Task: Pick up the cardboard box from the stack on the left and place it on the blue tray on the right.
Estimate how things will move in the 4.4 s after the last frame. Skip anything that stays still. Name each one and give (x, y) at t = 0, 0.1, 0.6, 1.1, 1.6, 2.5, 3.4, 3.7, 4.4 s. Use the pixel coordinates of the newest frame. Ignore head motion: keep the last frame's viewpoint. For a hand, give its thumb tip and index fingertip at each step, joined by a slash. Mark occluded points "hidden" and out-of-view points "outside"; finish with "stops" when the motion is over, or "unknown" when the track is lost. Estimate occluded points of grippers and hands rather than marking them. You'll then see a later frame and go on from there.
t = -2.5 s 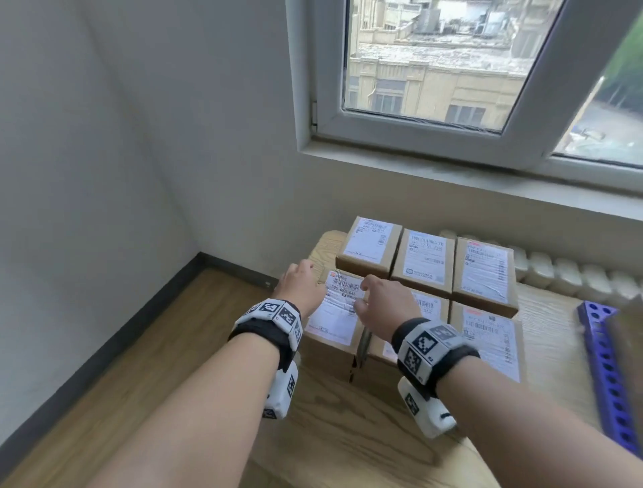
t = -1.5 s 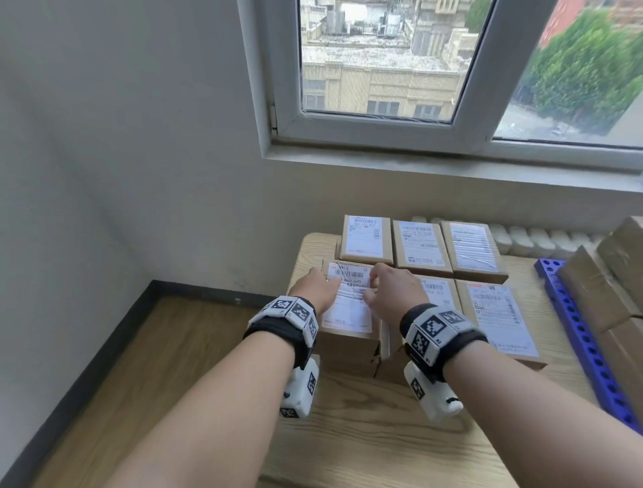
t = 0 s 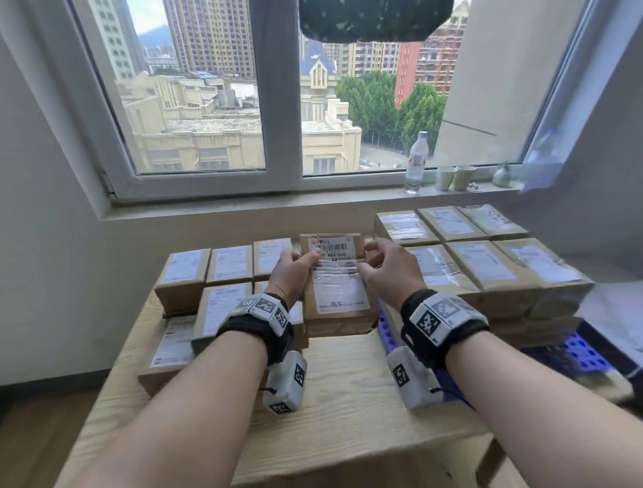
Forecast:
cardboard box with wrinkled taped label: (338, 282) (362, 284) (427, 254) (425, 206) (411, 206) (408, 219) (408, 212) stops
left hand: (319, 247)/(310, 259) (345, 249)/(333, 260) (403, 228)/(391, 242) (406, 188)/(401, 202) (402, 196)/(394, 202) (402, 205)/(392, 212) (383, 235)/(374, 228) (354, 247)/(344, 240) (217, 313)/(214, 303)
right hand: (360, 264)/(361, 248) (388, 267)/(387, 251) (463, 241)/(457, 241) (451, 188)/(442, 199) (432, 191)/(428, 206) (429, 202)/(427, 212) (416, 217)/(411, 214) (381, 238)/(373, 236) (252, 311)/(252, 304)

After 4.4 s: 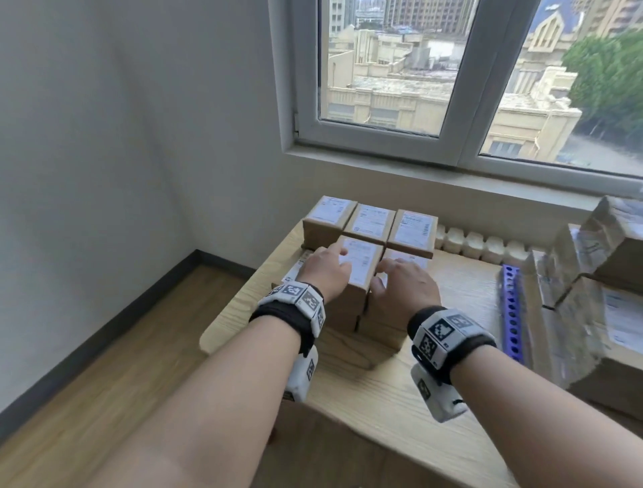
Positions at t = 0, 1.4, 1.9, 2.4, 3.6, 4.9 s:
cardboard box with white label: (357, 270) (353, 270) (339, 272) (327, 271) (527, 314) outside
left hand: (344, 261)/(343, 251) (343, 250)/(336, 252) (327, 242)/(325, 246) (319, 229)/(311, 239) (521, 256)/(495, 263) outside
right hand: (375, 272)/(377, 266) (364, 252)/(372, 248) (358, 247)/(363, 244) (341, 243)/(345, 239) (590, 291)/(566, 301) outside

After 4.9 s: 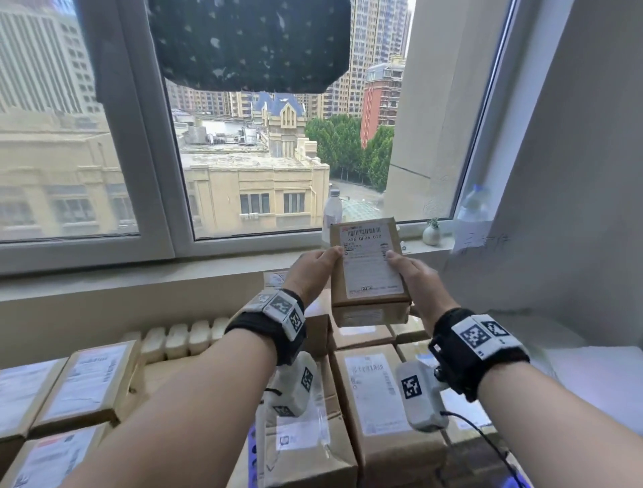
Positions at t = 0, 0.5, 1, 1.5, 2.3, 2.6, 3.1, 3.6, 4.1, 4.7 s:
cardboard box with white label: (368, 270) (356, 289) (355, 295) stops
cardboard box with red-marked white label: (55, 460) (55, 460) (55, 460) (55, 460) (55, 460) (55, 460) (55, 460) (55, 460) (55, 460) outside
left hand: (343, 242)/(348, 265) (333, 275)/(325, 257) (339, 284)/(326, 266) (338, 283)/(329, 268) (249, 330)/(245, 312) (149, 393)/(154, 364) outside outside (24, 461)/(15, 450) (28, 470)/outside
right hand: (385, 253)/(385, 261) (366, 268)/(366, 286) (366, 274)/(365, 290) (365, 274)/(371, 273) (286, 318)/(276, 301) (203, 380)/(195, 358) outside/(45, 473) outside/(54, 479) (79, 449)/(119, 423) (67, 466)/(91, 480)

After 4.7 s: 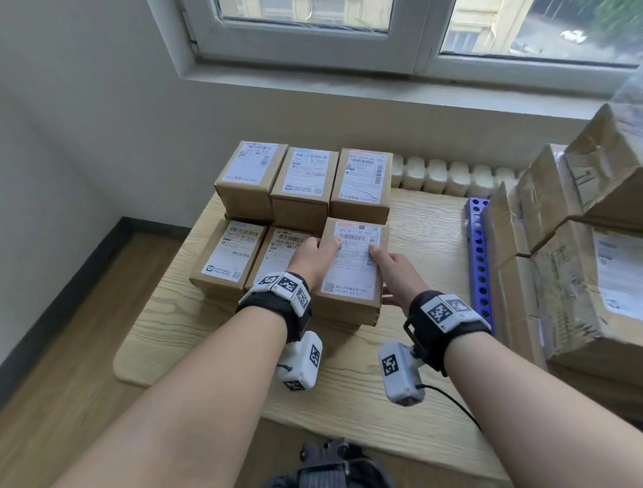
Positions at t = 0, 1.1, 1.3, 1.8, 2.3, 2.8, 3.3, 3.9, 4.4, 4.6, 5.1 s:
cardboard box with red-marked white label: (352, 269) (554, 299) outside outside outside outside outside outside outside stops
left hand: (338, 233)/(328, 247) (547, 236)/(537, 252) outside outside outside outside outside outside outside outside outside
right hand: (368, 242)/(368, 259) outside/(609, 265) outside outside outside outside outside outside outside outside outside

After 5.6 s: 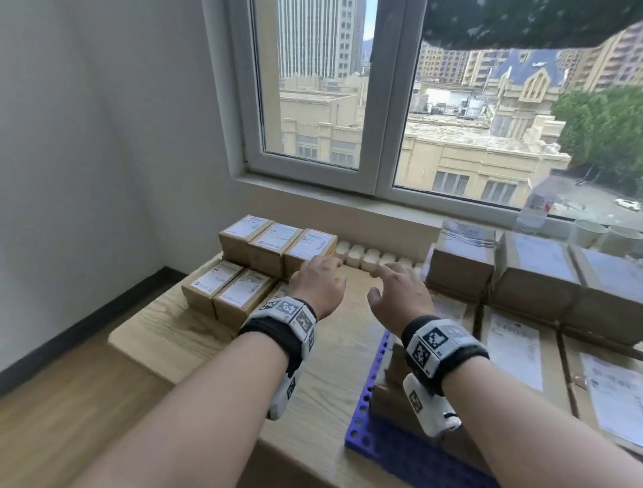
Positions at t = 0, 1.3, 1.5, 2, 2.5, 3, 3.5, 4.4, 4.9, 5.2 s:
cardboard box with white label: (244, 234) (244, 234) (244, 234) (245, 232) (245, 238) (235, 245) (224, 234) (293, 263) (393, 314) (446, 311)
left hand: (340, 273)/(339, 262) (212, 239)/(212, 232) (221, 235)/(218, 228) (231, 229)/(225, 219) (230, 230)/(229, 230) (214, 231)/(217, 235) (203, 204)/(208, 220) (271, 225)/(273, 232) (372, 273)/(372, 286) (423, 273)/(417, 289)
right hand: (373, 285)/(371, 271) (231, 246)/(238, 237) (237, 241)/(243, 234) (242, 232)/(248, 227) (241, 232)/(251, 227) (234, 233)/(242, 235) (227, 219)/(232, 224) (284, 247)/(305, 256) (391, 310)/(397, 315) (467, 310)/(445, 321)

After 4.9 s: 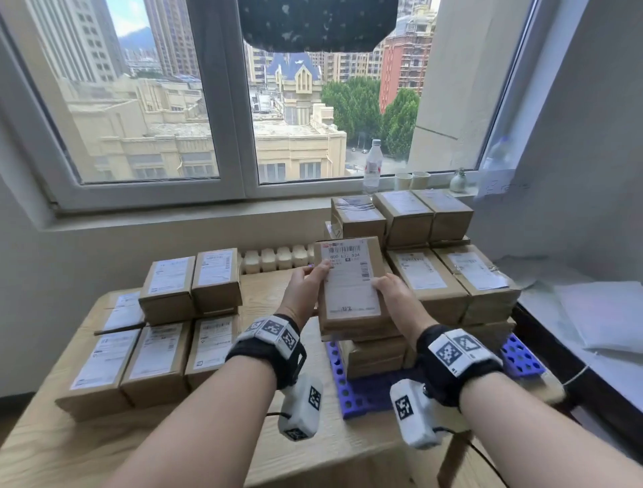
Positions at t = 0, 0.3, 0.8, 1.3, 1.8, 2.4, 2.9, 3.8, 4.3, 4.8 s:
cardboard box with white label: (351, 285) (381, 264) (375, 262) (370, 262) (369, 263) (366, 270) (366, 270) (366, 270) hidden hidden
left hand: (330, 257)/(324, 270) (361, 242)/(355, 257) (362, 232)/(353, 256) (357, 234)/(354, 253) (353, 238)/(346, 257) (328, 246)/(314, 241) (259, 287)/(246, 275) (110, 321)/(108, 308) (130, 289)/(127, 284) (158, 286)/(147, 289)
right hand: (370, 276)/(364, 281) (405, 253)/(395, 268) (397, 244)/(388, 261) (393, 241)/(387, 259) (394, 241)/(391, 256) (367, 237)/(357, 225) (298, 283)/(280, 264) (146, 325)/(151, 308) (165, 291)/(170, 279) (175, 280)/(181, 272)

